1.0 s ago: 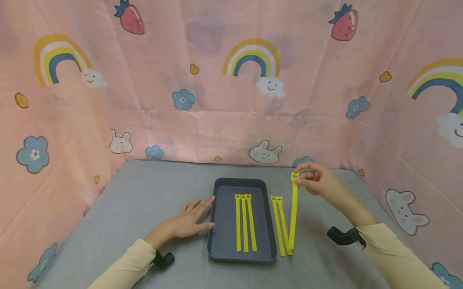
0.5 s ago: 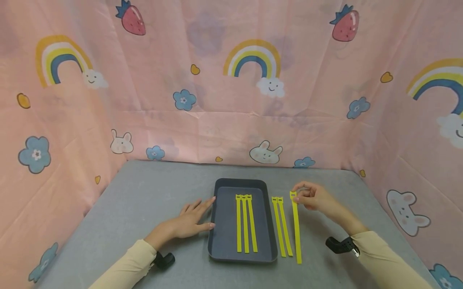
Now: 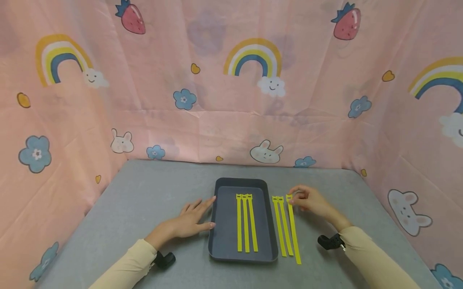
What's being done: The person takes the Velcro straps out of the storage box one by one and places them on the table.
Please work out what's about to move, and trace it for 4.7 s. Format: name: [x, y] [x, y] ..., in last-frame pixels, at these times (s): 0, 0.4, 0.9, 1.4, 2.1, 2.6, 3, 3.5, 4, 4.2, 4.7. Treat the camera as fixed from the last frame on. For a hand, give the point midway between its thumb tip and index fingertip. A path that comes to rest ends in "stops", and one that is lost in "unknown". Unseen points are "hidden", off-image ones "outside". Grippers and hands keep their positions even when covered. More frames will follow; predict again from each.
yellow Velcro strap: [294, 229] [291, 224] [292, 224] [291, 223] [296, 224] [294, 223] [294, 222] [293, 223] [288, 215] stops
right hand: [294, 197] [292, 197] [291, 197] [292, 196] [293, 197] [292, 197] [291, 197] [291, 198] [293, 182] [289, 176] [263, 177]

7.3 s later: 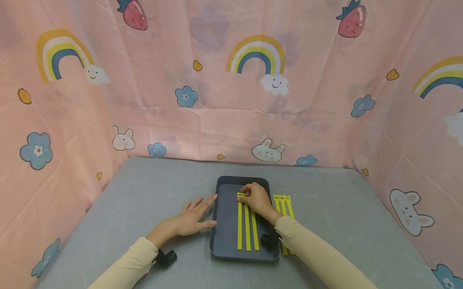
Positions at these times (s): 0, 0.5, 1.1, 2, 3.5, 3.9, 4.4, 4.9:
yellow Velcro strap: [239, 221] [239, 221] [241, 221] [244, 200] [312, 231] [306, 228] [301, 225] [300, 224]
right hand: [245, 195] [244, 195] [243, 194] [252, 172] [313, 196] [307, 194] [303, 194] [301, 195]

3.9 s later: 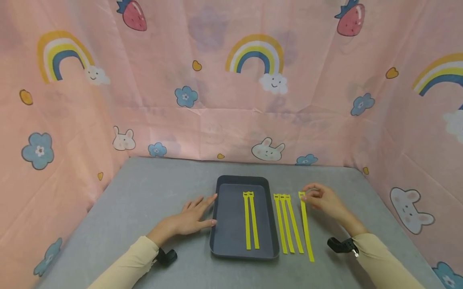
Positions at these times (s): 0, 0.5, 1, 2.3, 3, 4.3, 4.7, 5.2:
yellow Velcro strap: [306, 226] [300, 222] [299, 222] [300, 221] [302, 223] [297, 215] stops
right hand: [307, 193] [303, 193] [301, 194] [299, 194] [299, 194] [299, 189] [287, 180] [261, 178]

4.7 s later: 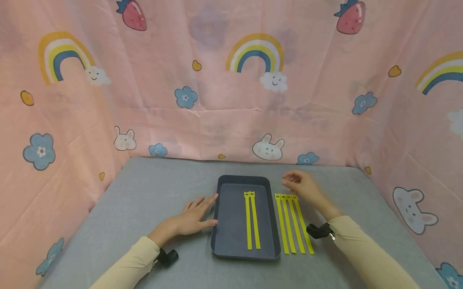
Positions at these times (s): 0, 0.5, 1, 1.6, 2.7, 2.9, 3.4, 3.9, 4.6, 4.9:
yellow Velcro strap: [248, 220] [248, 220] [248, 220] [247, 221] [234, 219] stops
right hand: [288, 180] [262, 178] [257, 182] [252, 191] [245, 175] [246, 173] [244, 181] [241, 187] [241, 193] [241, 193]

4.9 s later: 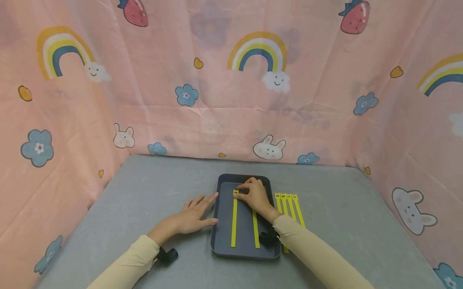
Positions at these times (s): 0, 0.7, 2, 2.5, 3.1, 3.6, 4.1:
yellow Velcro strap: [234, 218] [235, 219] [233, 215] [236, 209] [243, 190] [263, 190] [310, 211]
right hand: [241, 192] [241, 192] [241, 188] [244, 180] [251, 164] [273, 160] [315, 177]

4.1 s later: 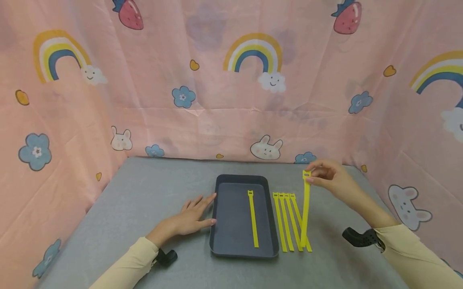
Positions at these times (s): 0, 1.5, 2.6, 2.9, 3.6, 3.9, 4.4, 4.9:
yellow Velcro strap: hidden [311, 220] [309, 219] [309, 220] [305, 212] stops
right hand: [311, 176] [304, 192] [302, 193] [302, 193] [303, 172] [292, 164] [266, 184] [260, 195]

